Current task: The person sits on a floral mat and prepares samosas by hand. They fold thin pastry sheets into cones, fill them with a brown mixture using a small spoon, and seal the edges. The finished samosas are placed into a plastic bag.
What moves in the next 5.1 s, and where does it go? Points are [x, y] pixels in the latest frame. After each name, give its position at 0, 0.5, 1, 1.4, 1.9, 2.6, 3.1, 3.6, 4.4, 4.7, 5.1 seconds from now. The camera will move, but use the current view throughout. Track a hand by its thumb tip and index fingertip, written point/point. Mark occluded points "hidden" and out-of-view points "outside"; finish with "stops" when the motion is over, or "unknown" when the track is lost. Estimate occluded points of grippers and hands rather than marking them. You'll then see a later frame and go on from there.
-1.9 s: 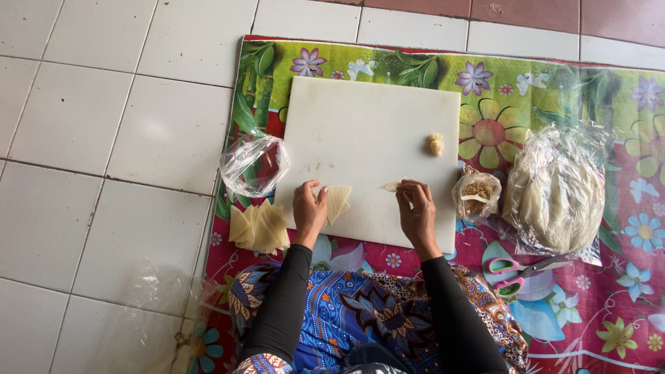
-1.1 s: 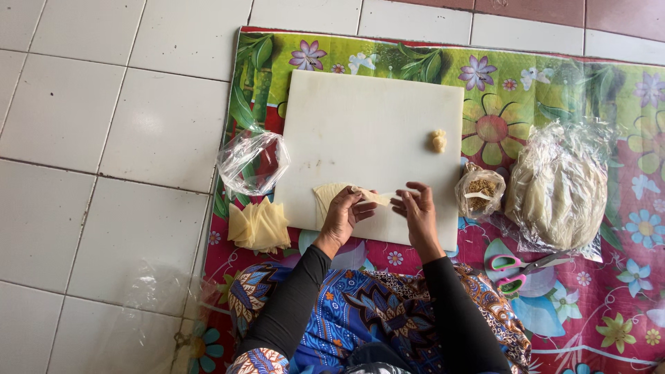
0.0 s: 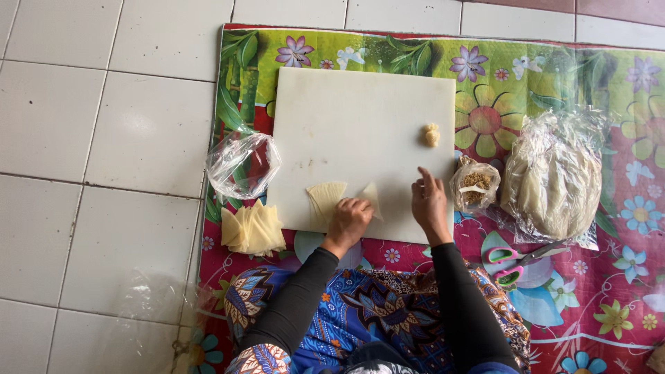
thin triangular pastry sheet: [370, 198] [369, 200] [377, 187] [374, 181] [364, 190] [368, 195] stops
left hand: [371, 208]/[372, 207] [366, 210]/[367, 211] [375, 201]/[377, 188] [374, 207]/[370, 180] [385, 229]/[373, 201] [383, 230]/[370, 206] [381, 229]/[371, 208] [369, 203]/[360, 189] [363, 203]/[353, 187] [356, 203]/[349, 186] [357, 200]/[350, 196]
right hand: [416, 184]/[421, 167] [433, 173]/[444, 142] [429, 166]/[425, 149] [408, 185]/[405, 161] [384, 195]/[374, 175] [392, 192]/[369, 176] [410, 188]/[386, 165] [447, 153]/[453, 135] [442, 191]/[441, 182] [463, 193]/[475, 186] [477, 208]/[481, 203]

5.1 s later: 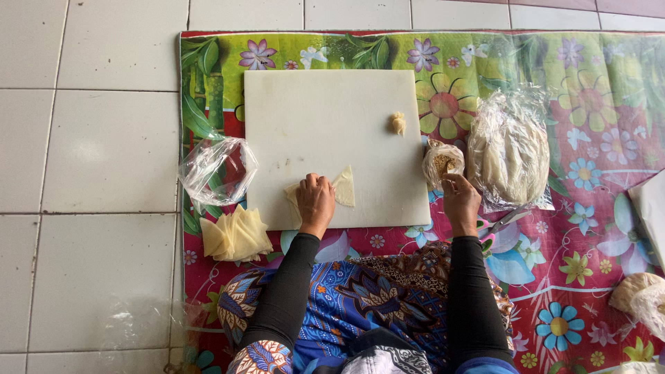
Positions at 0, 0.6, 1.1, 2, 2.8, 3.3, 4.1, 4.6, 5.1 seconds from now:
small white plastic spoon: [449, 170] [451, 176] [452, 182] [457, 182] [366, 189] [361, 188] [456, 176] [444, 173] [444, 173]
left hand: [334, 189]/[327, 185] [339, 189]/[331, 182] [346, 187]/[338, 186] [342, 185]/[336, 183] [340, 186]/[337, 184] [339, 186]/[336, 183] [340, 186]/[338, 182] stops
right hand: [444, 181]/[447, 176] [453, 186]/[457, 181] [464, 195]/[463, 193] [470, 197]/[471, 194] [385, 199]/[385, 197] [381, 204]/[375, 198] [472, 183]/[471, 185] [372, 200]/[379, 190] [369, 193]/[373, 189]

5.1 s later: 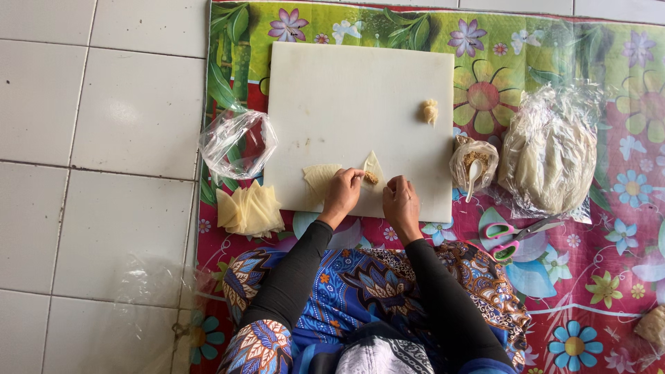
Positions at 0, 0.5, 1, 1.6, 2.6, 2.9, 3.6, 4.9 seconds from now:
right hand: [387, 188]/[392, 185] [379, 184]/[383, 176] [372, 182]/[376, 176] [373, 184]/[373, 179] [373, 194]/[370, 180] [372, 192]/[370, 183] [371, 191]/[370, 180] [370, 177]/[372, 174]

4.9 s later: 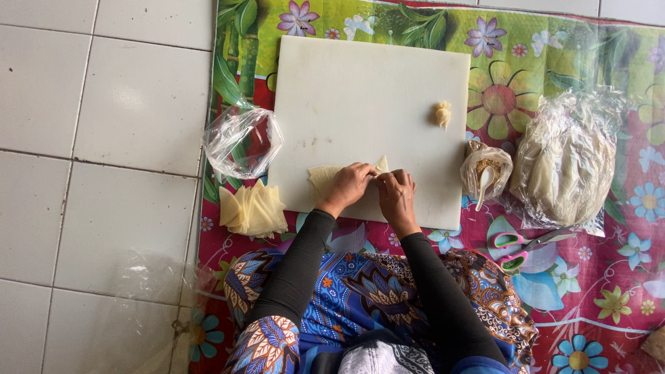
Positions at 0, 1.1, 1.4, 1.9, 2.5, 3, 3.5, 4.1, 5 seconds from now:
thin triangular pastry sheet: [380, 168] [376, 171] [376, 166] [378, 164] [378, 162] [385, 154] [384, 156] [373, 183] [358, 173]
left hand: [372, 177]/[374, 173] [370, 172]/[369, 170] [374, 169]/[371, 165] [375, 165]/[372, 163] [370, 158]/[369, 155] [342, 171]/[341, 165] [349, 169]/[348, 166] [374, 183]/[376, 177] [349, 167]/[350, 167]
right hand: [377, 182]/[379, 178] [378, 180]/[381, 173] [380, 173]/[381, 170] [381, 171]/[381, 168] [380, 184]/[387, 160] [391, 170]/[393, 144] [382, 162]/[386, 154] [378, 185]/[374, 183] [384, 196]/[395, 173]

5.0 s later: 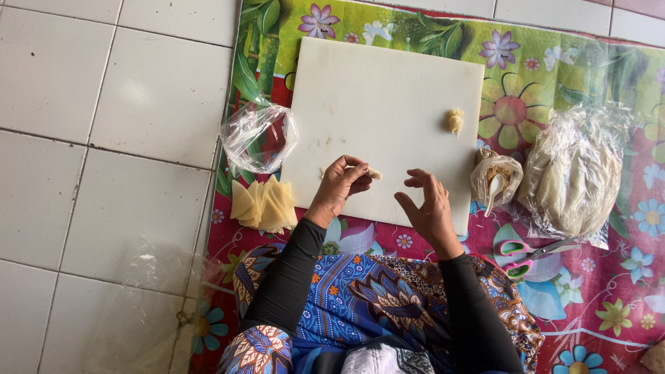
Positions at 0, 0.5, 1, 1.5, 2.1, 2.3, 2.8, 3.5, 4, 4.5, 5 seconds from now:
thin triangular pastry sheet: [372, 172] [269, 141] stops
thin triangular pastry sheet: hidden hidden [347, 179] [340, 181] [385, 181] [391, 185] [398, 176] [389, 176] [390, 183] stops
left hand: [364, 165]/[364, 166] [251, 136]/[246, 126] [346, 184]/[340, 167] [335, 170]/[330, 164] [376, 176]/[373, 177] [383, 184]/[381, 187] [381, 185]/[383, 182] [382, 193]/[382, 194] [385, 192]/[375, 181] [377, 192]/[370, 181] [375, 191]/[369, 181]
right hand: [398, 196]/[410, 173] [418, 196]/[421, 185] [401, 201]/[404, 192] [401, 199]/[404, 190] [397, 191]/[393, 184] [410, 184]/[407, 183] [423, 175]/[422, 167] [450, 160]/[466, 132] [442, 165]/[433, 153] [408, 184]/[397, 163] [417, 180]/[408, 157]

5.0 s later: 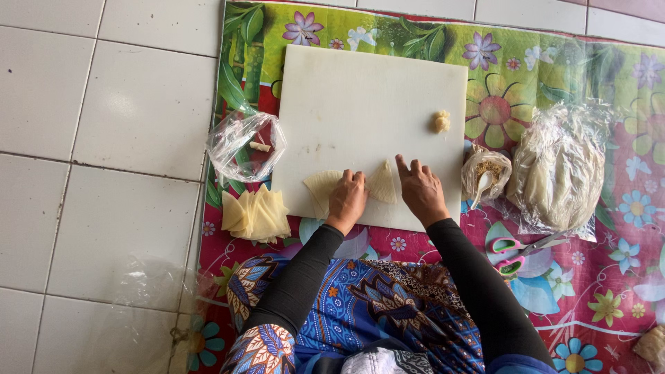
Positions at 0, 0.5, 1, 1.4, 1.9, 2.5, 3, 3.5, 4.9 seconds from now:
small white plastic spoon: [482, 186] [482, 186] [486, 186] [484, 186] [491, 188] [485, 185] [491, 191] [409, 192] [492, 181]
right hand: [408, 178]/[399, 156] [405, 188]/[395, 168] [473, 195]/[483, 193] [488, 194]/[491, 198] [502, 200]/[499, 201] [489, 193]/[489, 198] [502, 206]/[501, 207] [429, 206]/[426, 205] [497, 194]/[499, 197]

